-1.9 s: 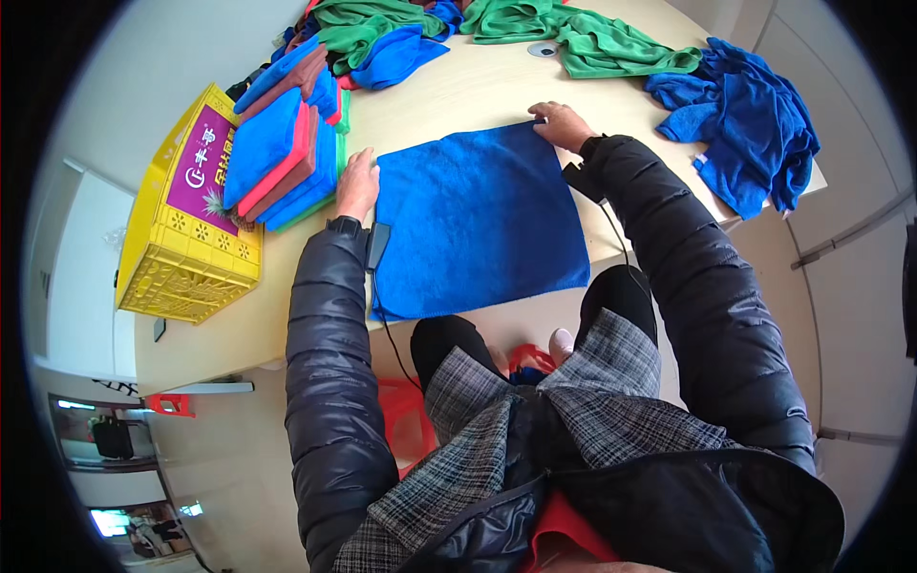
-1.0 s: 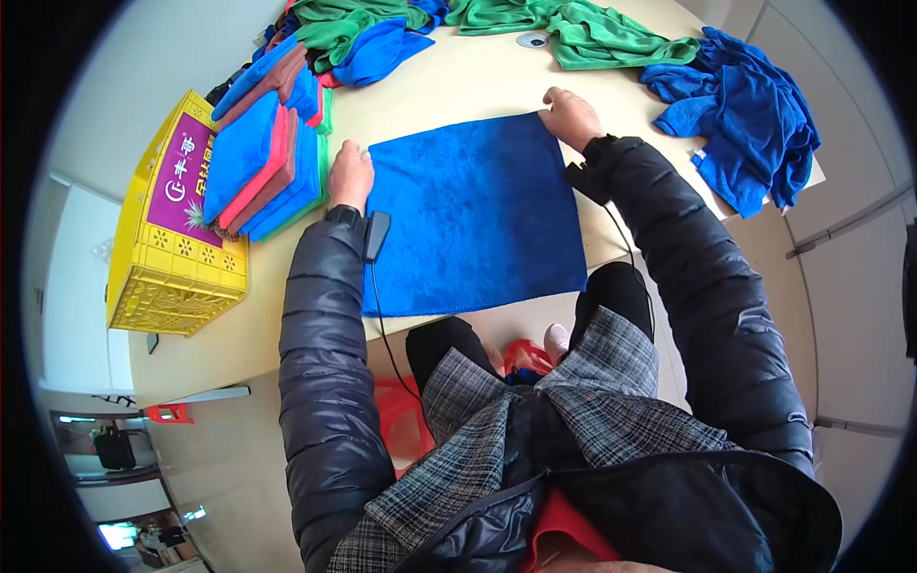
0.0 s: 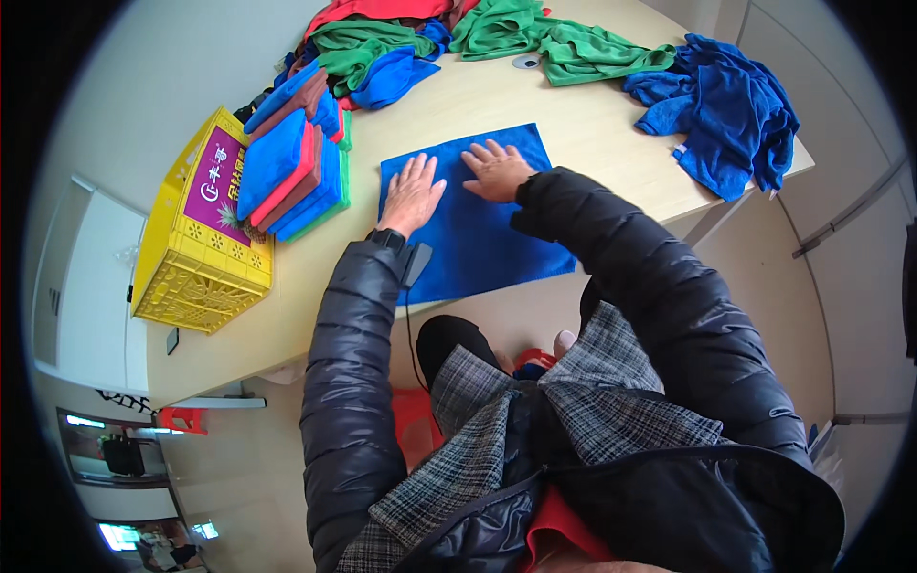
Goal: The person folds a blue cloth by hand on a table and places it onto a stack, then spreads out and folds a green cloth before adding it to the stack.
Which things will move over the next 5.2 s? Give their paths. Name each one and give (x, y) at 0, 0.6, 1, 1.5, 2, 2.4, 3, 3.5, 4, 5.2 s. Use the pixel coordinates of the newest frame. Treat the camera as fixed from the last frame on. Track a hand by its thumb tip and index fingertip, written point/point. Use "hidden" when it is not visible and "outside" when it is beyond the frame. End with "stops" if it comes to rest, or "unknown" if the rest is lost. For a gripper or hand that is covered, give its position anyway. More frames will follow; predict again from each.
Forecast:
blue cloth: (473, 212) (472, 214) (467, 214) (475, 214) (473, 227) (472, 227) (474, 241) (451, 202) (459, 207) (477, 233)
left hand: (443, 184)/(431, 159) (415, 177)/(399, 159) (444, 226)/(430, 196) (427, 279)/(407, 246) (409, 313)/(411, 290) (402, 310)/(403, 299) (403, 331)/(402, 324) (374, 204)/(368, 205) (385, 250)/(365, 234) (448, 248)/(432, 223)
right hand: (465, 185)/(466, 153) (506, 152)/(516, 125) (473, 220)/(477, 180) (547, 219)/(550, 186) (560, 265)/(540, 232) (570, 253)/(550, 226) (580, 272)/(557, 257) (507, 158)/(516, 155) (537, 191)/(551, 164) (459, 239)/(461, 208)

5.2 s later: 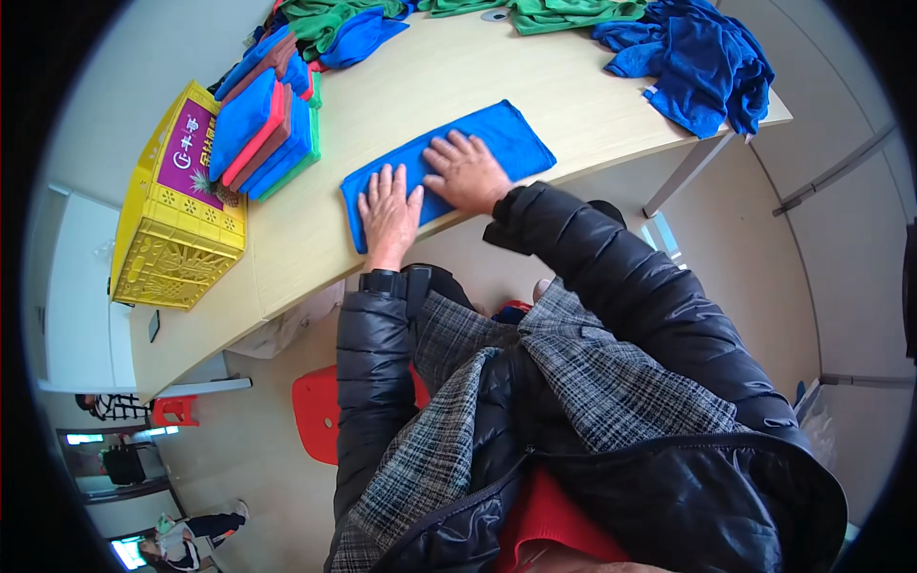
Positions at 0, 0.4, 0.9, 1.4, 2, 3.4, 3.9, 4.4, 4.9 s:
blue cloth: (447, 170) (447, 166) (448, 166) (442, 167) (447, 166) (444, 163) (436, 169) (465, 154) (481, 145)
left hand: (418, 187)/(401, 164) (390, 189)/(365, 171) (427, 177)/(413, 153) (396, 176)/(372, 159) (429, 181)/(411, 155) (365, 197)/(355, 202) (352, 194)/(340, 177) (431, 123)/(418, 92) (501, 135)/(500, 106)
right hand: (428, 176)/(430, 147) (498, 133)/(505, 105) (427, 174)/(424, 144) (477, 137)/(480, 109) (436, 174)/(429, 146) (438, 223)/(441, 167) (432, 229)/(431, 174) (442, 254)/(435, 205) (457, 246)/(444, 217)

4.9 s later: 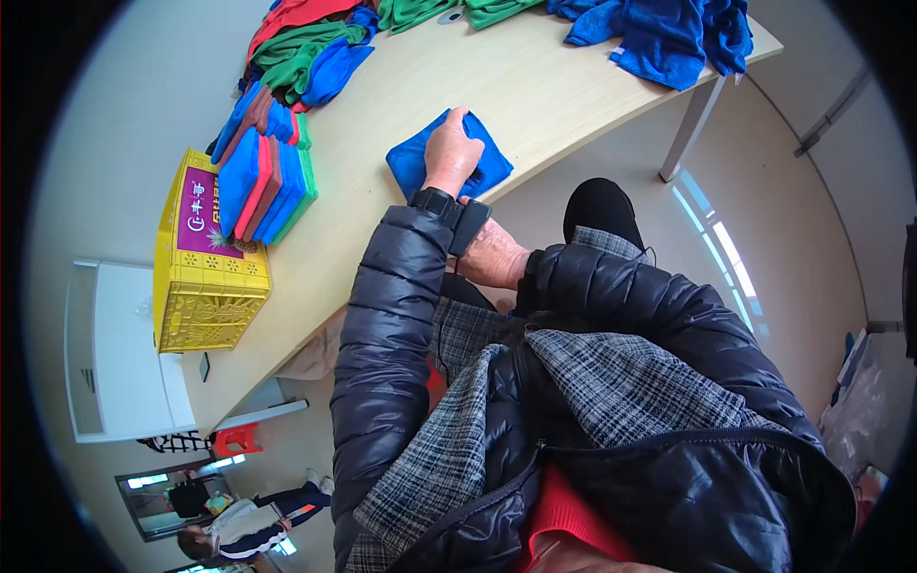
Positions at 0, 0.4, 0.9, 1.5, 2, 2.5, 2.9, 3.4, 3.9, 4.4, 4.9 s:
left hand: (468, 141)/(462, 113) (482, 147)/(471, 119) (485, 156)/(485, 126) (433, 160)/(427, 144) (443, 202)/(422, 169) (439, 199)/(419, 171) (415, 176)/(400, 153) (434, 157)/(416, 139) (427, 170)/(412, 156) (438, 164)/(415, 147) (424, 171)/(400, 157)
right hand: (446, 259)/(428, 234) (451, 255)/(427, 235) (445, 266)/(423, 238) (458, 258)/(433, 228) (405, 210)/(407, 185) (454, 156)/(454, 127) (437, 157)/(428, 127) (441, 153)/(440, 126) (447, 157)/(434, 130) (448, 155)/(439, 131) (456, 148)/(450, 123)

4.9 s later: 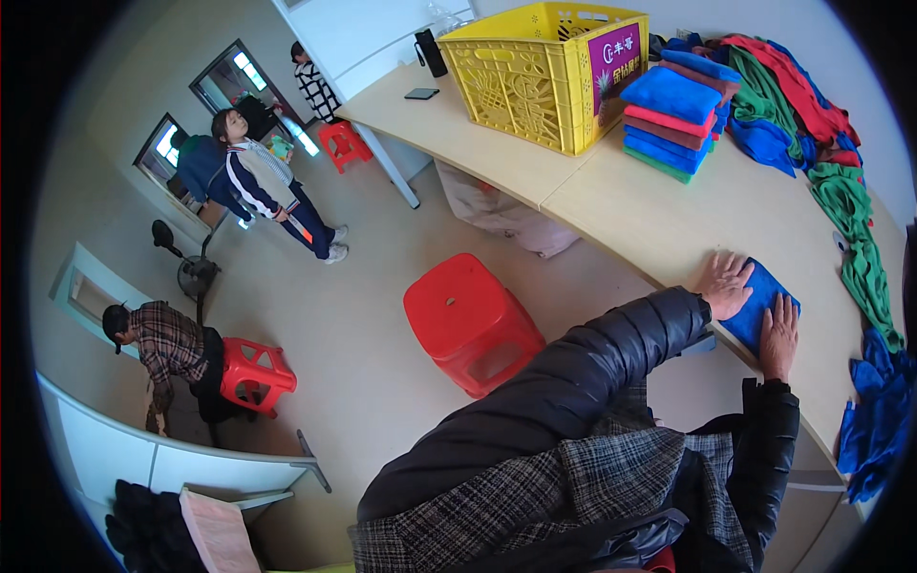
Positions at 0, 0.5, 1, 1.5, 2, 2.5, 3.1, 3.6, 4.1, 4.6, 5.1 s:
left hand: (750, 293)/(750, 263) (771, 314)/(775, 286) unknown
right hand: (769, 312)/(783, 296) (770, 315)/(783, 297) (770, 315)/(782, 297) (770, 316)/(781, 297) (768, 318)/(778, 295) (750, 300)/(764, 282) (753, 303)/(767, 287) (743, 345)/(760, 328) (760, 308)/(764, 301) (743, 303)/(760, 284) (770, 307)/(787, 296)

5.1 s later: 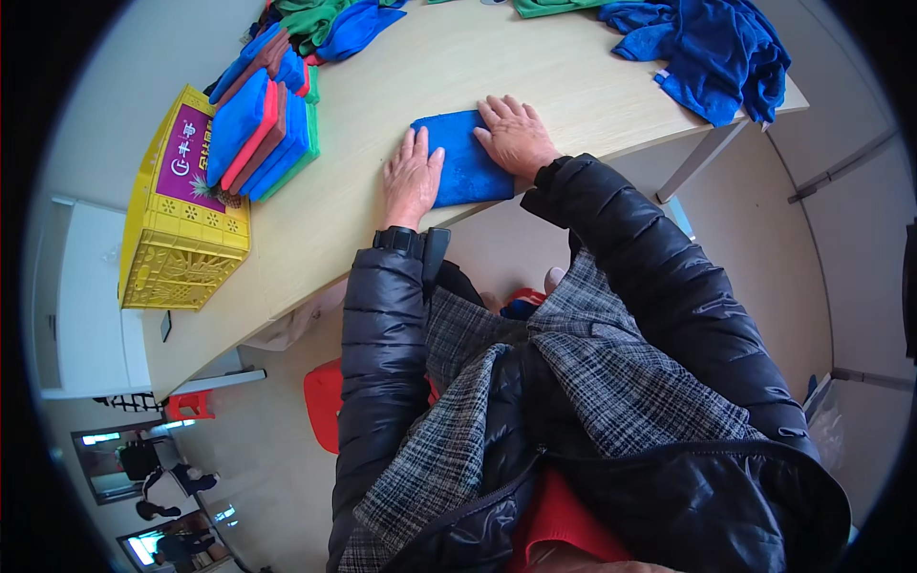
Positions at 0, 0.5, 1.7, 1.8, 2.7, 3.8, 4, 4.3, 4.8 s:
left hand: (440, 152)/(418, 129) (454, 153)/(447, 133) (429, 171)/(408, 156) (427, 171)/(406, 157) (411, 179)/(393, 166) (474, 161)/(438, 138) (460, 161)/(426, 141) (451, 169)/(419, 151) (439, 181)/(408, 164)
right hand: (475, 132)/(481, 103) (463, 155)/(460, 122) (473, 146)/(470, 117) unknown

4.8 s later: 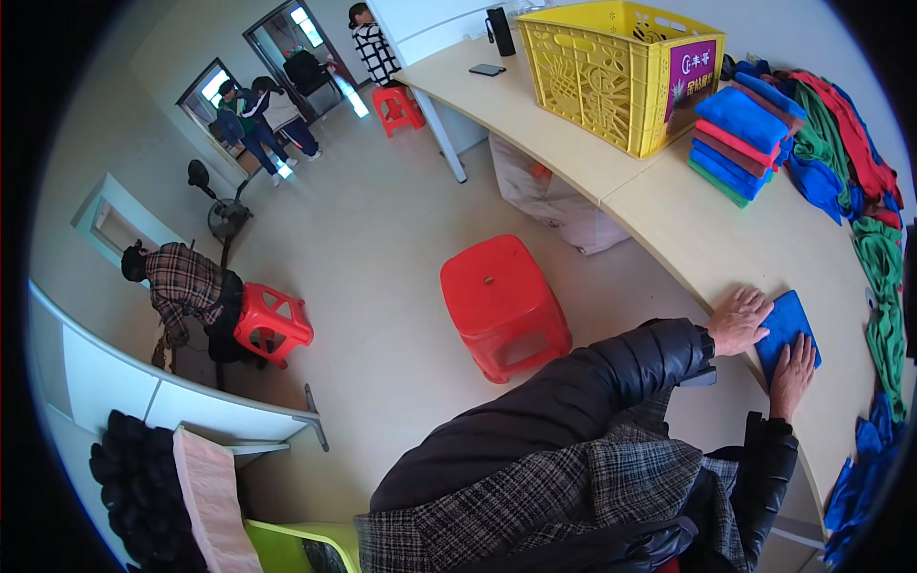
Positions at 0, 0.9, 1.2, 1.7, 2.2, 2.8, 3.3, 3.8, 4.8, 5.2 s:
left hand: (765, 336)/(770, 304) (790, 347)/(797, 317) (785, 335)/(792, 306) (755, 338)/(775, 329) (768, 313)/(779, 295) (769, 325)/(777, 297) (763, 325)/(769, 300) (760, 326)/(770, 300) (767, 315)/(775, 288) (776, 322)/(784, 293)

